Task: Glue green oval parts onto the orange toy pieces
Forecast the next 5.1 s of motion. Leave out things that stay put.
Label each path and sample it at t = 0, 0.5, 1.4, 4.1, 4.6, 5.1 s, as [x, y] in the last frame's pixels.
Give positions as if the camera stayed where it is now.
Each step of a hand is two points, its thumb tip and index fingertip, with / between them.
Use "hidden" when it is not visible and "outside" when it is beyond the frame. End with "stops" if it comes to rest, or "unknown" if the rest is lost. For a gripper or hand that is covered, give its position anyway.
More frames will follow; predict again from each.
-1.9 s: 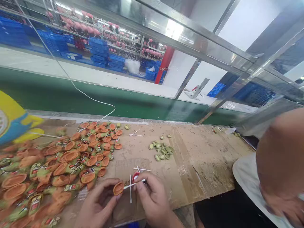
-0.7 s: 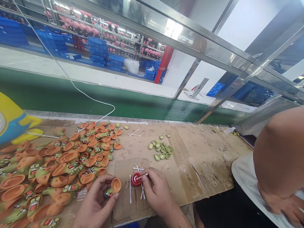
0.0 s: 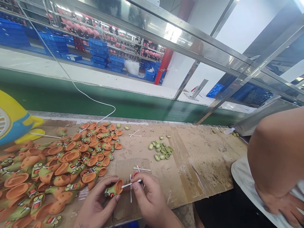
orange and green toy figure piece: [114, 189] [114, 190] hidden hidden hidden [116, 221]
white cotton swab: [132, 184] [130, 181] [144, 176] [144, 181] stops
green oval part: hidden hidden hidden [154, 188] [133, 204] [127, 213]
right hand: [135, 184]/[130, 185] [133, 183]/[128, 186] [146, 176]/[141, 179] [157, 199]/[153, 180] [134, 217]/[129, 194] [129, 221]/[126, 218]

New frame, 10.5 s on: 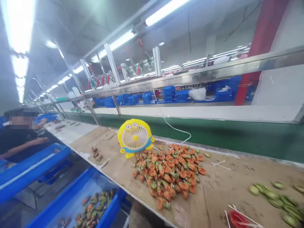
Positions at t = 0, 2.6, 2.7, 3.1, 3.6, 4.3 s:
white cotton swab: [248, 224] [257, 219] [251, 221] [246, 227] outside [257, 214]
orange and green toy figure piece: hidden hidden hidden outside outside [217, 225]

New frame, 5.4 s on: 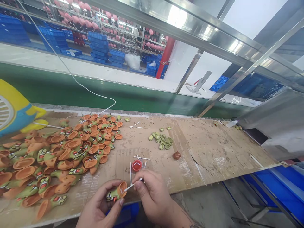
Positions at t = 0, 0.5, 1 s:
white cotton swab: [133, 185] [137, 176] [141, 163]
orange and green toy figure piece: hidden [117, 193] [112, 188]
right hand: [137, 182]/[134, 189] [142, 173]/[138, 178] [144, 162]/[140, 165]

